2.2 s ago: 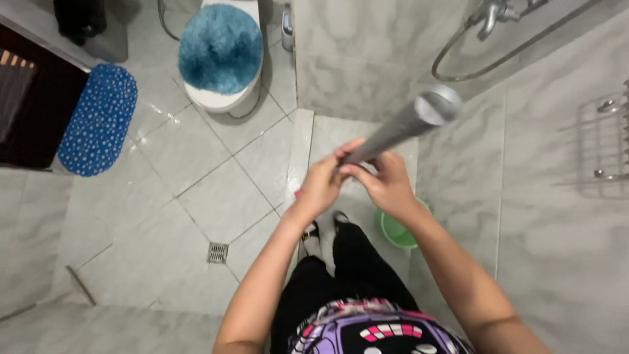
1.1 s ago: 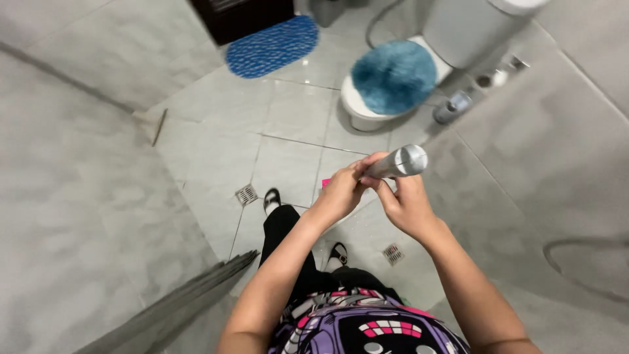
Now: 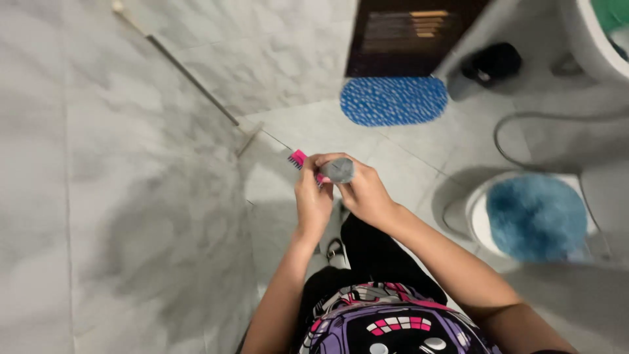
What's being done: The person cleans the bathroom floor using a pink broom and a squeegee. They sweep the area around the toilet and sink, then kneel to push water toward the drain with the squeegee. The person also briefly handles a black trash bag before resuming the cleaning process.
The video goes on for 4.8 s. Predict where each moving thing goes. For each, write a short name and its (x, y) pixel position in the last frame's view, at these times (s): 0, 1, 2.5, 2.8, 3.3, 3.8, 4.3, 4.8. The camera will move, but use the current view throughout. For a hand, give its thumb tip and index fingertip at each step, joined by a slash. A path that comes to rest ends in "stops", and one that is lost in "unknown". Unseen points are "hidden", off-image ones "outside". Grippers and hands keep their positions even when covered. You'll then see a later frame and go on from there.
pink broom with grey handle: (324, 171) (179, 51) (488, 62) (517, 81) (507, 107) (522, 100) (490, 122) (484, 126)
left hand: (328, 180)/(325, 159) (187, 59)/(177, 44) (469, 102)/(471, 101) (509, 107)/(490, 123) (477, 139)/(470, 136) (503, 126)/(485, 128) (464, 136)/(470, 135) (464, 143)/(461, 144)
right hand: (335, 178)/(321, 166) (178, 32)/(171, 33) (480, 57)/(486, 64) (512, 73)/(503, 85) (510, 94)/(506, 96) (530, 87)/(518, 97) (510, 101)/(502, 107) (511, 111)/(501, 108)

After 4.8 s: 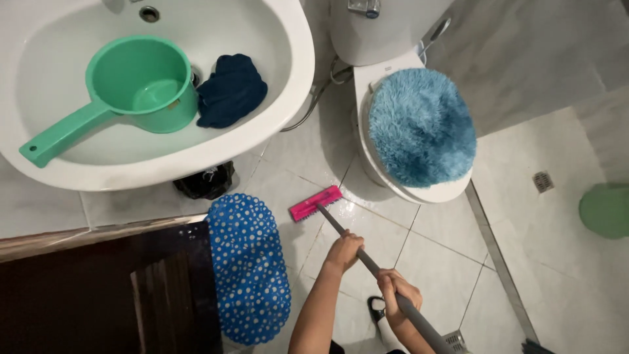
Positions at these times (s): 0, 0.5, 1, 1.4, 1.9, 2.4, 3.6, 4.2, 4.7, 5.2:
pink broom with grey handle: (361, 254) (350, 232) (356, 226) (376, 239) (377, 254) (377, 254) (364, 203) (343, 215) (325, 223) (338, 234)
left hand: (360, 245)/(359, 246) (345, 223)/(346, 221) (349, 219)/(349, 218) (366, 237)/(368, 238) (375, 245)/(374, 244) (370, 253)/(374, 246) (376, 226)/(379, 221) (361, 236)/(361, 231) (322, 225)/(325, 214) (332, 228)/(335, 224)
right hand: (383, 278)/(382, 296) (370, 257)/(366, 262) (378, 250)/(376, 260) (410, 255)/(401, 263) (436, 282)/(421, 279) (392, 272)/(390, 260) (387, 233)/(382, 224) (369, 253)/(360, 238) (329, 229)/(329, 222) (353, 248)/(345, 236)

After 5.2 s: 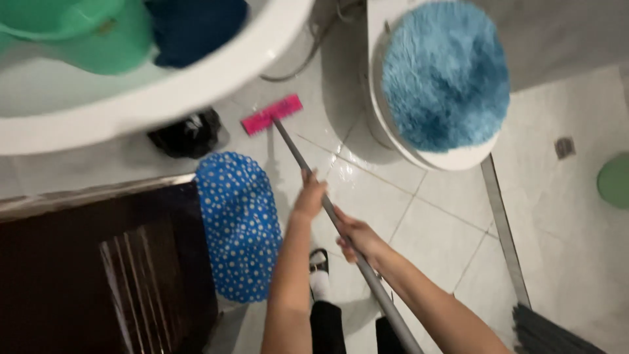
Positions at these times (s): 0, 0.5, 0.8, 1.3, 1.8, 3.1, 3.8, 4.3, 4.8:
pink broom with grey handle: (326, 204) (380, 211) (396, 237) (392, 242) (359, 226) (335, 219) (380, 256) (441, 331) outside
left hand: (322, 195)/(325, 190) (390, 225)/(389, 221) (409, 261)/(408, 259) (404, 264)/(405, 256) (355, 206)/(351, 201) (355, 226)/(339, 210) (366, 275)/(370, 243) outside/(463, 348) outside
right hand: (341, 223)/(333, 209) (423, 263)/(411, 250) (447, 302)/(434, 289) (447, 304)/(428, 292) (379, 249)/(374, 231) (366, 272)/(364, 264) (394, 282)/(390, 282) outside outside

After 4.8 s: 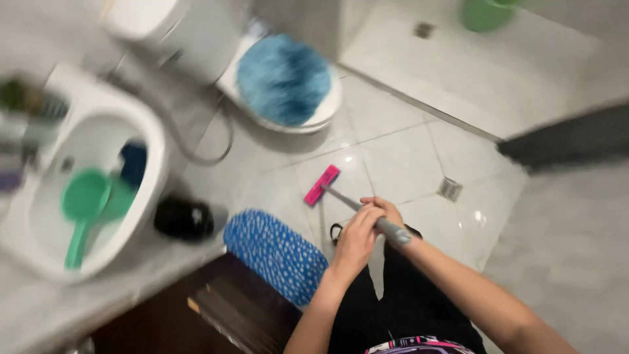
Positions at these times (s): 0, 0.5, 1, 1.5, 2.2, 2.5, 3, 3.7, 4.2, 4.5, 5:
pink broom with grey handle: (354, 206) (498, 266) outside outside outside outside outside (430, 325) (430, 325) hidden hidden
cream squeegee with metal handle: hidden outside outside outside outside outside outside outside (572, 212) (572, 143) (540, 98)
left hand: (379, 227)/(387, 212) (510, 316)/(539, 305) outside outside outside outside outside outside (612, 205)/(609, 204) (595, 116)/(604, 114) (502, 75)/(496, 78)
right hand: (370, 209)/(363, 199) (478, 300)/(490, 277) outside outside outside outside outside outside outside outside (602, 49)/(608, 34)

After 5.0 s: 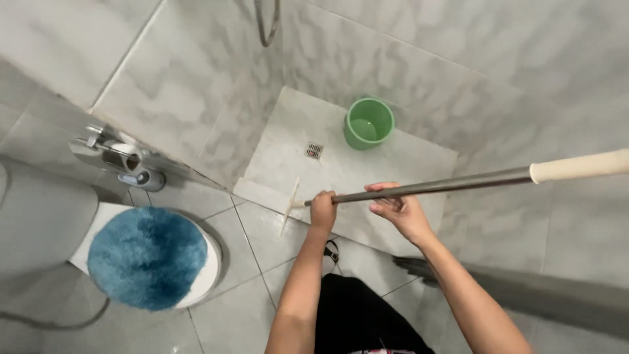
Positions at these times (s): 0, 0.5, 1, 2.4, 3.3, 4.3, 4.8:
cream squeegee with metal handle: (403, 191) (386, 103) (371, 77) (308, 92) (311, 91) (329, 101) (329, 100)
left hand: (340, 198)/(335, 204) (339, 144)/(335, 131) (345, 130)/(344, 127) (297, 124)/(295, 122) (290, 126)/(291, 127) (303, 125)/(310, 126) (299, 121)/(304, 124)
right hand: (369, 208)/(373, 187) (356, 128)/(357, 125) (355, 108)/(353, 107) (304, 109)/(302, 110) (291, 114)/(304, 116) (313, 118)/(325, 115) (316, 113)/(326, 110)

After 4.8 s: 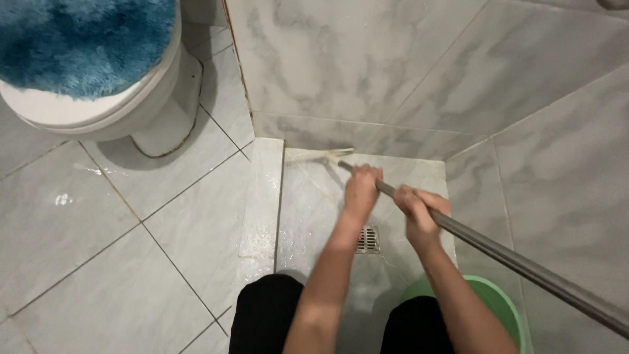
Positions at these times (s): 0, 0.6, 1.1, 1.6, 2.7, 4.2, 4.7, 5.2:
cream squeegee with metal handle: (442, 221) (428, 230) (457, 237) (421, 205) (433, 224) (452, 255) (453, 229) (473, 264)
left hand: (381, 173)/(376, 182) (370, 182)/(368, 197) (391, 194)/(387, 206) (365, 168)/(363, 181) (389, 188)/(384, 197) (436, 240)/(431, 247) (428, 211)/(427, 217) (444, 247)/(442, 253)
right hand: (400, 194)/(411, 218) (376, 205)/(392, 226) (409, 221)/(436, 243) (366, 173)/(371, 200) (389, 197)/(393, 220) (485, 245)/(478, 275) (487, 219)/(476, 246) (512, 256)/(511, 293)

